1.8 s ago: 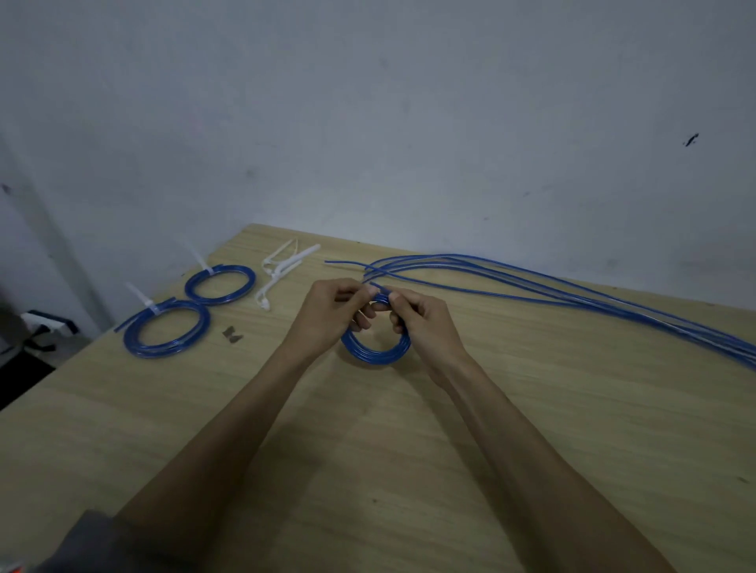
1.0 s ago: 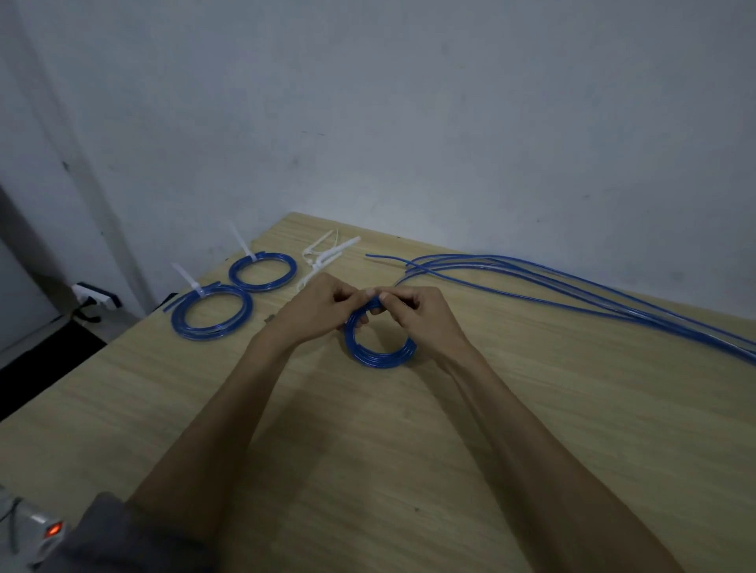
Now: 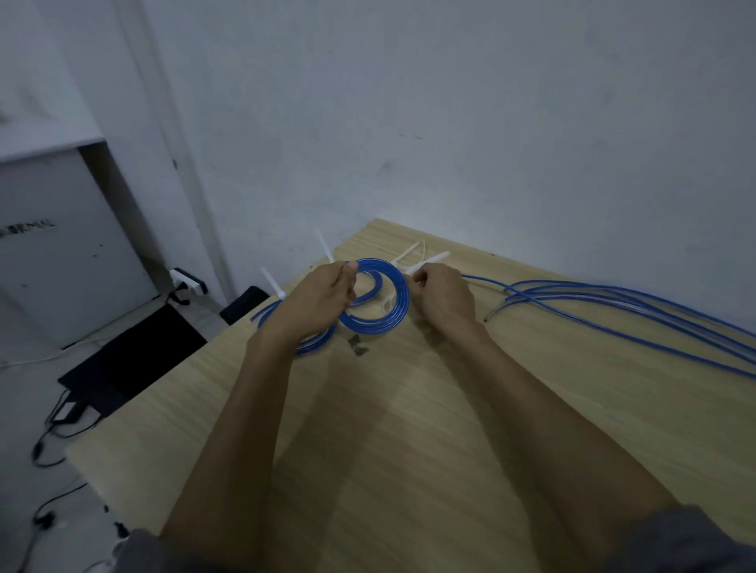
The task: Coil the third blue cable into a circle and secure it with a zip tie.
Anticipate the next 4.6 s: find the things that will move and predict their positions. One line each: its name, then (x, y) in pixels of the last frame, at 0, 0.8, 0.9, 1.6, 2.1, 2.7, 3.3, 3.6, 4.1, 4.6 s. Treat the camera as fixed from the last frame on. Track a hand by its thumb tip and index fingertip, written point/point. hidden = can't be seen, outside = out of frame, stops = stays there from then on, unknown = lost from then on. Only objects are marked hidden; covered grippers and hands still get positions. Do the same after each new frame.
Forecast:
blue cable: (373, 297) (411, 301) (422, 304) (565, 367) (593, 417) (571, 399) (540, 406) (535, 406) (544, 410) (541, 413)
white zip tie: (425, 262) (469, 269) (497, 263) (625, 420) (606, 345) (561, 341) (531, 369) (532, 363) (534, 351) (533, 337)
left hand: (355, 260)/(348, 292) (384, 271)/(390, 302) (398, 272)/(403, 304) (535, 313)/(546, 350) (579, 359)/(594, 389) (563, 365)/(591, 382) (526, 347)/(513, 329) (542, 363)/(510, 369) (548, 350)/(524, 384) (524, 320)/(544, 329)
right hand: (405, 273)/(413, 288) (480, 266)/(472, 275) (513, 266)/(504, 275) (640, 422)/(642, 434) (622, 408)/(614, 392) (607, 358)/(593, 356) (565, 361)/(550, 364) (562, 363)/(546, 368) stops

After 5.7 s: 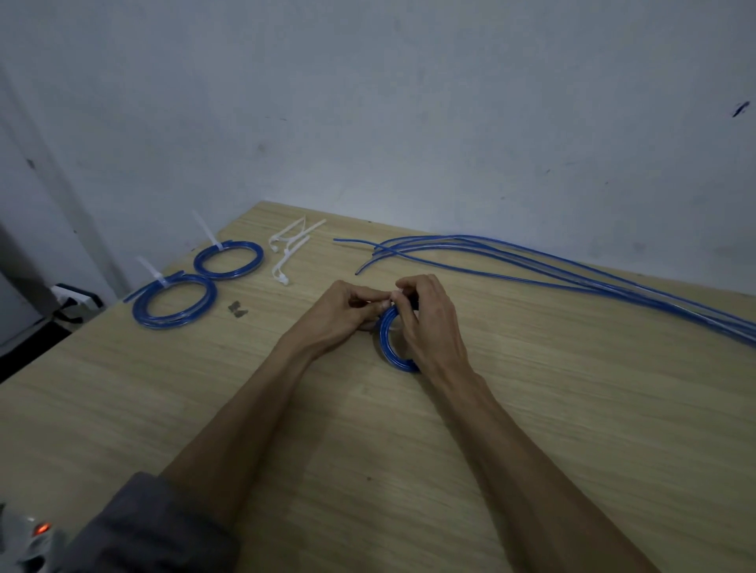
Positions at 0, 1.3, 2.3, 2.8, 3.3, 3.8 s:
white zip tie: (391, 297) (378, 293) (384, 286) (395, 273) (379, 280) (370, 275)
left hand: (387, 302)/(399, 294) (394, 290)/(396, 294) (353, 251)/(356, 258) (399, 307)/(406, 300) (388, 303)/(392, 303) (385, 285)/(385, 291)
right hand: (396, 293)/(397, 285) (395, 301)/(394, 293) (384, 306)/(392, 309) (411, 295)/(398, 299) (394, 302)/(390, 301) (382, 301)/(385, 302)

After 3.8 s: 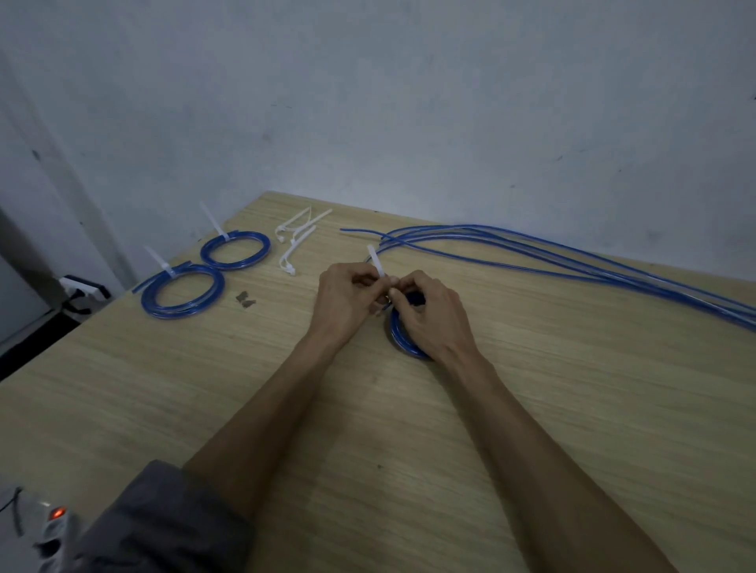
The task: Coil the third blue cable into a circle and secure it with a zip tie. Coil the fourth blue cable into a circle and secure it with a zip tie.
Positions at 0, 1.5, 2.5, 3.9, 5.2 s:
blue cable: (408, 328) (225, 348) (85, 366) hidden (181, 344)
white zip tie: (378, 265) (210, 273) (39, 285) hidden hidden
blue cable: (572, 275) (572, 275) (572, 275) (572, 275) (700, 324)
left hand: (393, 275)/(393, 281) (213, 266)/(218, 288) (91, 292)/(89, 296) (467, 270)/(457, 253) (486, 236)/(481, 256)
right hand: (390, 291)/(393, 292) (281, 328)/(276, 313) (189, 312)/(195, 318) (527, 310)/(530, 312) (599, 267)/(597, 264)

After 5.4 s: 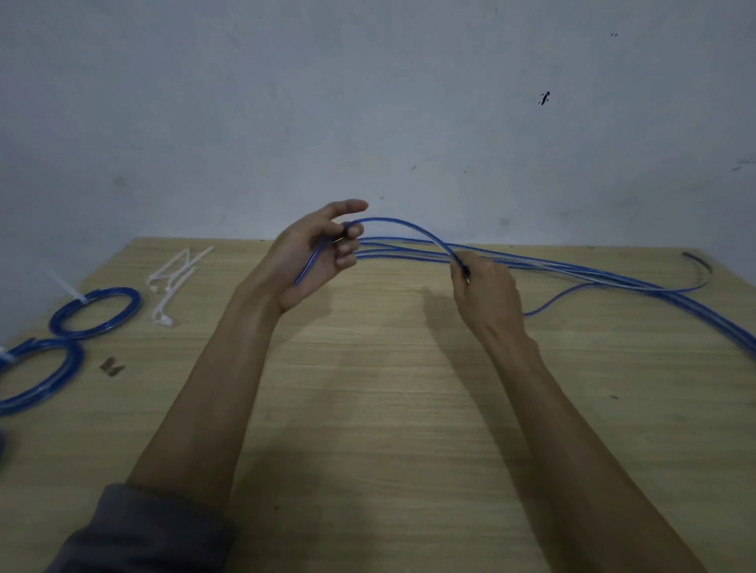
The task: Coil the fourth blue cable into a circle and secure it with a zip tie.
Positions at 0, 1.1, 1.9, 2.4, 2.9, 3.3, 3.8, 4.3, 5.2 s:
blue cable: (528, 313) (487, 293) (404, 271) (390, 255) (369, 250) (370, 262) (344, 233) (328, 255) (392, 285)
left hand: (346, 232)/(366, 213) (372, 268)/(386, 263) (373, 245)/(345, 266) (361, 238)/(338, 263) (346, 228)/(335, 255) (357, 229)/(341, 252) (316, 203)/(317, 215) (326, 231)/(334, 234) (414, 251)/(380, 285)
right hand: (456, 260)/(455, 265) (394, 281)/(388, 278) (421, 254)/(419, 277) (445, 238)/(442, 246) (428, 245)/(421, 249) (429, 249)/(420, 247) (404, 282)/(390, 253) (361, 317)/(354, 299) (427, 266)/(426, 279)

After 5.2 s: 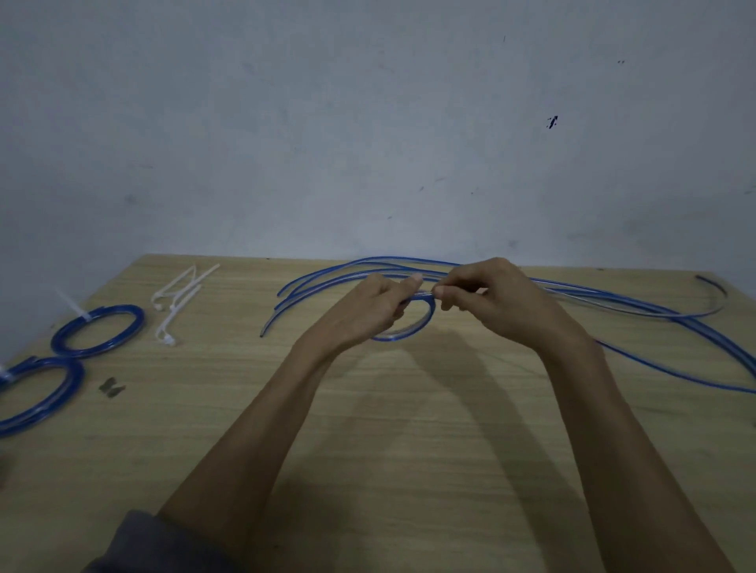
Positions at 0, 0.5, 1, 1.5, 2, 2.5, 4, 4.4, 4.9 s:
blue cable: (405, 314) (396, 317) (392, 309) (382, 293) (339, 244) (362, 268) (404, 326) (399, 322) (411, 317)
left hand: (423, 273)/(388, 307) (410, 262)/(370, 289) (395, 254)/(360, 283) (369, 244)/(352, 268) (300, 227)/(305, 241) (340, 231)/(351, 245) (414, 262)/(393, 305) (398, 255)/(379, 293) (397, 261)/(410, 300)
right hand: (437, 289)/(435, 302) (426, 263)/(421, 285) (410, 285)/(406, 292) (426, 270)/(416, 278) (402, 292)/(390, 283) (369, 312)/(376, 315) (424, 264)/(424, 265) (418, 272)/(399, 267) (425, 278)/(416, 285)

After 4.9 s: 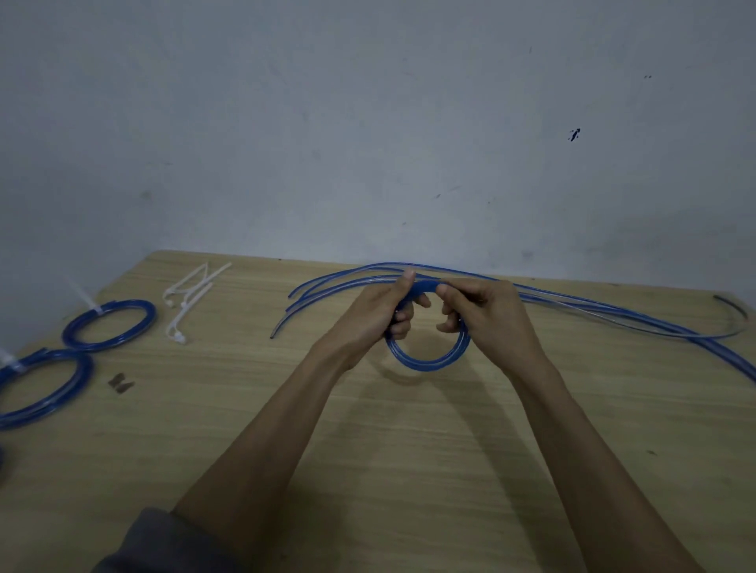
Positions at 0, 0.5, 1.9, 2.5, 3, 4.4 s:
blue cable: (426, 326) (440, 308) (364, 332) (211, 331) (141, 313) (284, 294)
white zip tie: (187, 308) (187, 308) (187, 308) (187, 308) (187, 308) (306, 279)
left hand: (415, 269)/(425, 309) (424, 323)/(430, 323) (357, 276)/(349, 311) (199, 279)/(213, 310) (130, 268)/(120, 298) (246, 263)/(259, 286)
right hand: (442, 287)/(432, 294) (469, 278)/(458, 281) (385, 295)/(376, 312) (223, 284)/(221, 310) (206, 268)/(194, 284) (333, 282)/(331, 284)

